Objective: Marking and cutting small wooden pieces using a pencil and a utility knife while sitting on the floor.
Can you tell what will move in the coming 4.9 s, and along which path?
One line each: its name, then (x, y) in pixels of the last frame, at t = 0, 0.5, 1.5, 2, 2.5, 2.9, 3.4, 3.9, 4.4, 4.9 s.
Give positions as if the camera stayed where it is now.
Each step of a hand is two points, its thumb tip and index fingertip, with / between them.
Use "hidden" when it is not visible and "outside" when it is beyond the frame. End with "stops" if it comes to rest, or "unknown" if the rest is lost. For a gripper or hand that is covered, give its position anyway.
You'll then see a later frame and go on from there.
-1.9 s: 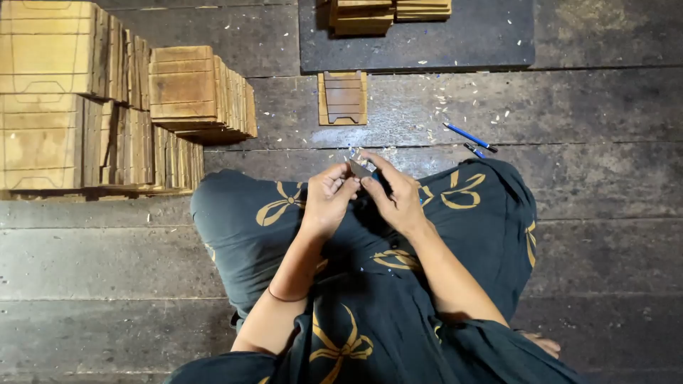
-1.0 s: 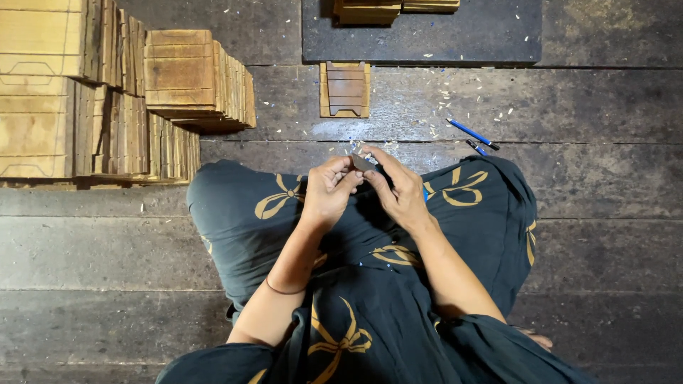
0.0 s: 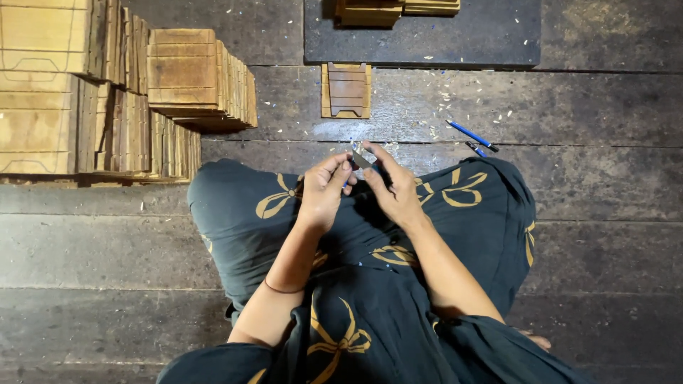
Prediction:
blue utility knife: (382, 176) (389, 177) (376, 174) (376, 173) (382, 176) (391, 164) (375, 171) (411, 159) stops
short blue pencil: (348, 177) (347, 175) (345, 171) (348, 171) (345, 175) (338, 167) (344, 169) (343, 169) (353, 137) (380, 78)
left hand: (347, 164)/(353, 156) (353, 169)/(364, 160) (342, 162)/(353, 155) (345, 162)/(356, 155) (342, 166)/(354, 162) (334, 162)/(344, 154) (346, 166)/(356, 159) (343, 160)/(351, 154) (351, 129)/(353, 122) (347, 109)/(348, 90)
right hand: (363, 170)/(363, 144) (363, 169)/(359, 147) (354, 167)/(351, 143) (356, 165)/(352, 142) (356, 168)/(354, 148) (373, 153)/(368, 135) (356, 161)/(351, 144) (395, 144)/(407, 131) (342, 145)/(342, 124) (380, 78)/(380, 73)

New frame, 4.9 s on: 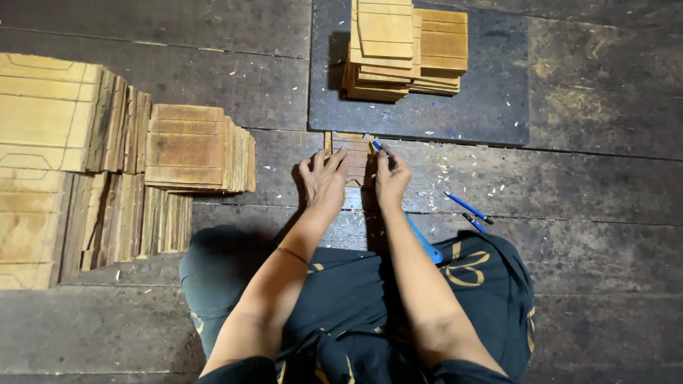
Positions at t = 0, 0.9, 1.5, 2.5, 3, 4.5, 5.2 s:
short blue pencil: (382, 150) (374, 176) hidden hidden hidden hidden (342, 134)
left hand: (346, 176)/(349, 158) (347, 177)/(348, 159) (348, 177)/(349, 158) (338, 148)/(323, 73) (322, 130)/(326, 67) (337, 148)/(336, 122) (339, 174)/(344, 156)
right hand: (382, 151)/(382, 146) (380, 177)/(377, 176) (375, 180)/(373, 182) (332, 171)/(332, 144) (325, 163)/(324, 160) (369, 188)/(367, 178) (347, 134)/(345, 132)

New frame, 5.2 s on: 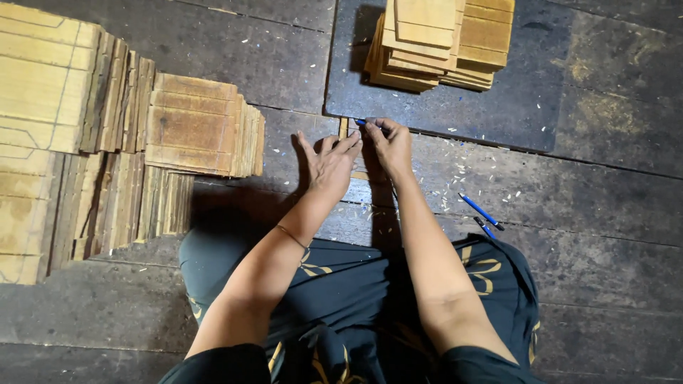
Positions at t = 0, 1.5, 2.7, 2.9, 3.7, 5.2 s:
blue utility knife: (425, 233) (425, 233) (425, 233) (425, 233) (460, 214) (464, 205)
short blue pencil: (362, 123) hidden (359, 183) (360, 183) (418, 187) hidden
dark brown notched template: (361, 149) (361, 149) (361, 149) (361, 149) (361, 149) (424, 187)
left hand: (353, 165)/(361, 146) (353, 156)/(359, 147) (352, 165)/(362, 147) (351, 162)/(363, 147) (348, 181)/(353, 156) (384, 181)/(359, 130)
right hand: (367, 124)/(365, 122) (386, 137)/(385, 137) (362, 190)/(360, 183) (363, 189)/(361, 181) (424, 204)/(419, 191) (399, 199)/(448, 192)

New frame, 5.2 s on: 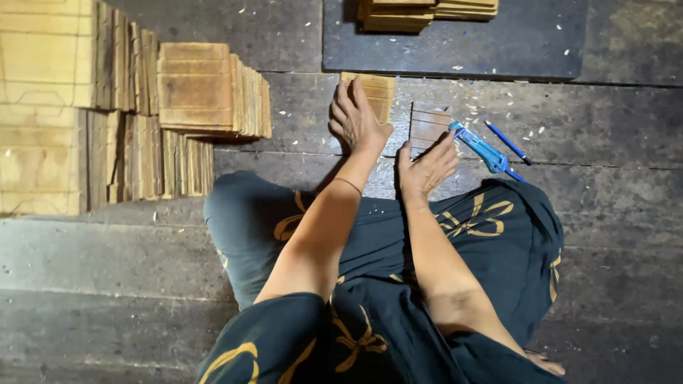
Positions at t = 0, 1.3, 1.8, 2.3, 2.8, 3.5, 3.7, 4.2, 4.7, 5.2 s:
short blue pencil: hidden hidden hidden hidden hidden hidden hidden hidden (414, 126) (390, 99)
dark brown notched template: (430, 130) (430, 129) (430, 130) (429, 129) (430, 129) (429, 128) (430, 125) (430, 126) (385, 127) (360, 100)
small grooved wooden piece: (367, 101) (196, 81) stops
small yellow grooved wooden piece: outside outside outside outside (371, 25) (357, 112) (358, 110) (358, 102) stops
left hand: (390, 131)/(356, 79) (231, 102)/(208, 77) (362, 21)/outside outside (388, 62)/outside (362, 153)/(351, 110) (359, 145)/(349, 108) (354, 150)/(345, 111) (347, 136)/(332, 105) (338, 133)/(332, 109)
right hand: (406, 146)/(454, 130) (410, 143)/(455, 131) (409, 143)/(454, 131) (409, 141)/(453, 129) (408, 144)/(454, 131) (406, 144)/(452, 129) (407, 144)/(452, 129) (412, 142)/(454, 129) (366, 147)/(407, 125) (345, 120)/(383, 98)

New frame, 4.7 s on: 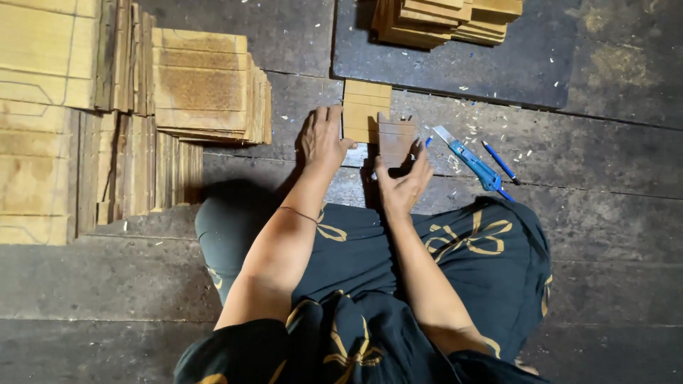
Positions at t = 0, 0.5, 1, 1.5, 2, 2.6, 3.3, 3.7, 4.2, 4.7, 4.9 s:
short blue pencil: (428, 143) (401, 112) (401, 124) (397, 121) (395, 120) (415, 126) (396, 102) hidden hidden hidden hidden
dark brown notched template: (397, 141) (368, 110) stops
left hand: (351, 145)/(340, 113) (342, 141)/(339, 116) (349, 145)/(347, 110) (354, 146)/(348, 105) (355, 146)/(347, 103) (364, 136)/(363, 106) (365, 137)/(363, 111) (367, 135)/(364, 111) (366, 136)/(365, 111) (353, 99)/(345, 111) (363, 109)/(357, 66)
right hand: (376, 160)/(422, 141) (351, 129)/(394, 110) (377, 141)/(397, 123) (376, 140)/(391, 124) (375, 138)/(391, 124) (418, 134)/(426, 122) (396, 104)/(392, 99) (403, 141)/(398, 140) (399, 113)/(394, 117) (371, 168)/(369, 149) (363, 158)/(354, 131)

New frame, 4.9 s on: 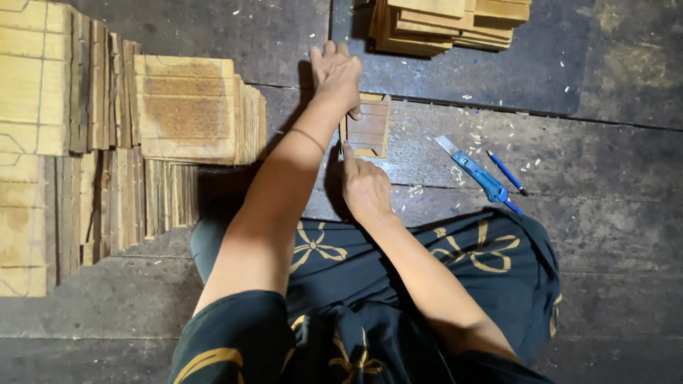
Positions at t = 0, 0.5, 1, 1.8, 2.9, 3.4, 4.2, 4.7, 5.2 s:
short blue pencil: hidden hidden hidden hidden (356, 94) (357, 120) (359, 159) (347, 168) hidden
left hand: (358, 121)/(351, 76) (342, 98)/(361, 39) (346, 103)/(356, 22) (357, 112)/(351, 23) (352, 115)/(319, 40) (348, 115)/(319, 41) (354, 114)/(320, 42) (355, 115)/(319, 44) (346, 117)/(327, 45)
right hand: (359, 173)/(349, 145) (339, 135)/(340, 127) (350, 180)/(345, 152) (341, 146)/(340, 142) (365, 96)/(360, 100) (379, 88)/(379, 87) (365, 168)/(362, 157) (355, 176)/(350, 169) (364, 165)/(362, 154)

